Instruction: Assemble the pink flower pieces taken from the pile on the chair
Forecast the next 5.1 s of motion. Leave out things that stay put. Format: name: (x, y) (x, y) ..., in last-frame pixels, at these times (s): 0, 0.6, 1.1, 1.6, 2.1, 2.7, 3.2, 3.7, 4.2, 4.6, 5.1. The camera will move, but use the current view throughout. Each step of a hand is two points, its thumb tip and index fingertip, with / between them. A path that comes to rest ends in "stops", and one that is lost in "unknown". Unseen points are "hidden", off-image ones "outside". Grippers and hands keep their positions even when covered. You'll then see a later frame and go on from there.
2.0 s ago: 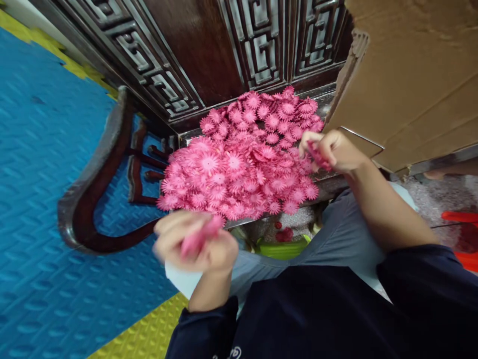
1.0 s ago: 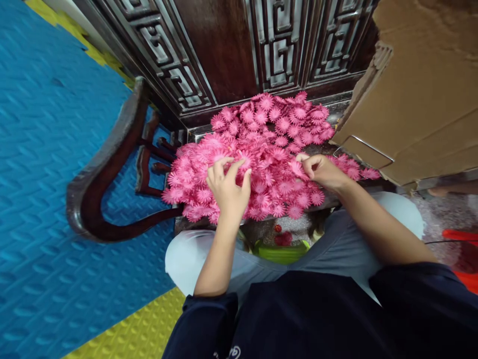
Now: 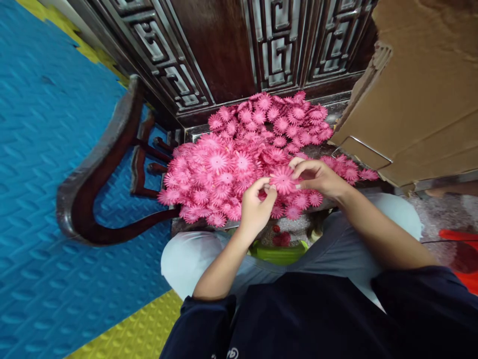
stack of pink flower pieces: (282, 179) (277, 180) (281, 175) (279, 176) (280, 177) (283, 186) (286, 186) (284, 187) (283, 189) (281, 186) (281, 200)
pink flower piece: hidden hidden hidden hidden hidden hidden hidden hidden hidden (266, 186) (223, 184)
left hand: (273, 188)/(276, 187) (265, 183)/(262, 168) (282, 188)/(278, 177) (281, 191)/(278, 180) (281, 189)/(280, 182) (283, 191)/(282, 188) (287, 194)/(284, 192) (285, 193)/(283, 193) (278, 191)/(278, 193) (256, 181)/(256, 185) (208, 174)/(212, 188)
right hand: (294, 189)/(294, 180) (282, 186)/(286, 186) (287, 183)/(287, 186) (288, 189)/(285, 183) (284, 187)/(288, 189) (285, 194)/(287, 194) (287, 195)/(288, 194) (286, 194)/(287, 194) (286, 197)/(288, 199) (286, 196)/(293, 198) (293, 206)/(296, 205)

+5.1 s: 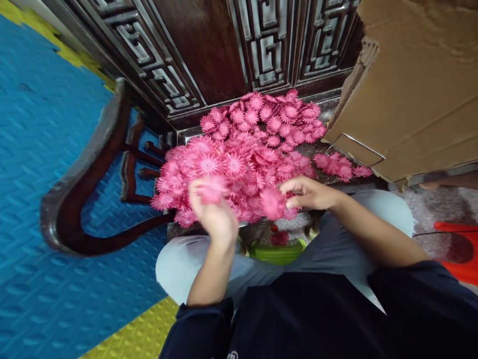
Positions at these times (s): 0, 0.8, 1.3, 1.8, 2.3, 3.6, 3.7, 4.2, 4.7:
stack of pink flower pieces: (273, 202) (269, 181) (277, 188) (278, 189) (275, 189) (276, 191) (276, 192) (277, 193) (272, 186)
pink flower piece: hidden hidden hidden hidden hidden (256, 184) (253, 184) (200, 173) hidden
left hand: (196, 180)/(201, 194) (246, 179)/(241, 173) (278, 193)/(274, 193) (275, 192)/(276, 192) (267, 191)/(270, 194) (244, 181)/(242, 192) (242, 181)/(241, 191) (186, 169)/(189, 173) (240, 172)/(234, 171)
right hand: (285, 209)/(288, 207) (278, 189)/(283, 190) (278, 194)/(280, 195) (280, 194)/(285, 195) (277, 194)/(283, 195) (288, 196)/(285, 198) (287, 199)/(281, 200) (290, 198)/(296, 198) (282, 191)/(285, 192)

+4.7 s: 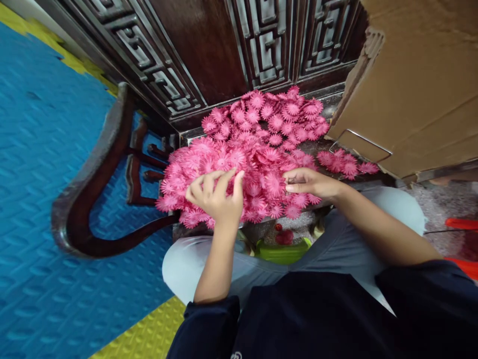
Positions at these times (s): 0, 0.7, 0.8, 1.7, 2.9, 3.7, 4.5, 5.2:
left hand: (242, 173)/(236, 172) (278, 191)/(278, 193) (278, 192)/(277, 193) (242, 179)/(248, 185) (211, 172)/(197, 172) (282, 192)/(279, 194) (276, 188)/(277, 192) (255, 187)/(253, 194)

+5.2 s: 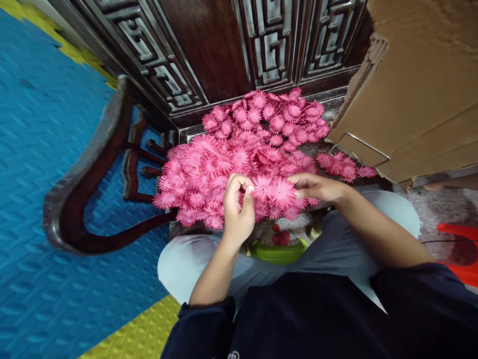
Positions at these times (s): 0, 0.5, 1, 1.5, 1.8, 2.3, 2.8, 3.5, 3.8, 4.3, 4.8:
stack of pink flower pieces: (282, 192) (278, 198) (278, 192) (277, 186) (282, 187) (280, 187) (280, 187) (278, 199) (274, 193) (273, 184) (278, 183)
pink flower piece: (263, 187) (207, 164) (221, 160) (221, 160) (221, 160) (221, 160) (221, 160) (221, 160) (221, 160) hidden hidden
pink flower piece: hidden hidden hidden hidden hidden hidden hidden (244, 187) (230, 176) (210, 161) (210, 161)
left hand: (257, 187)/(255, 194) (196, 171)/(199, 170) (195, 168)/(187, 165) (270, 187)/(268, 188) (283, 193)/(280, 190) (279, 188)/(278, 190) (275, 186)/(278, 191) (226, 177)/(229, 185) (191, 167)/(193, 166) (257, 178)/(252, 174) (280, 188)/(278, 186)

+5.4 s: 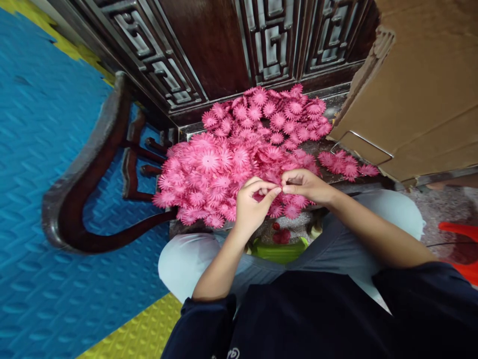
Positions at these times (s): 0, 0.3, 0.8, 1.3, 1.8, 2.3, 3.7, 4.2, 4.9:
left hand: (280, 188)/(279, 190) (276, 188)/(276, 193) (282, 190)/(277, 192) (279, 189)/(278, 188) (276, 191)/(276, 193) (273, 189)/(275, 193) (272, 183)/(275, 188) (277, 186)/(278, 187) (276, 188)/(275, 192)

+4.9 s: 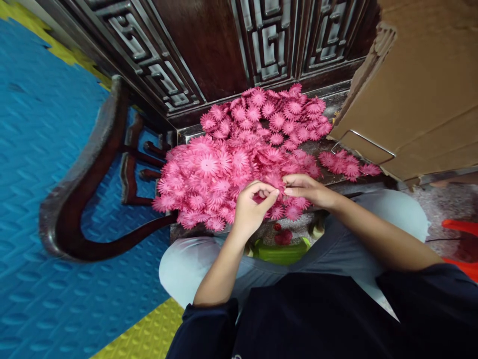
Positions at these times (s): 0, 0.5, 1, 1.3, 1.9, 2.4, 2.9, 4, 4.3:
stack of pink flower pieces: (279, 185) (277, 186) (277, 179) (280, 181) (293, 163) (278, 176) (277, 183) (280, 178) (288, 177)
pink flower piece: hidden hidden hidden hidden hidden hidden hidden (266, 182) (263, 200)
left hand: (277, 192)/(276, 196) (282, 191)/(273, 195) (271, 189)/(265, 195) (268, 189)/(262, 199) (246, 178)/(241, 183) (259, 180)/(253, 176) (281, 191)/(277, 187) (258, 186)/(258, 193) (258, 191)/(256, 203)
right hand: (282, 193)/(288, 194) (278, 195)/(282, 194) (284, 182)/(289, 182) (287, 178)/(293, 178) (303, 161)/(301, 164) (287, 175)/(289, 175) (280, 187)/(281, 187) (288, 177)/(289, 172) (292, 173)/(294, 170)

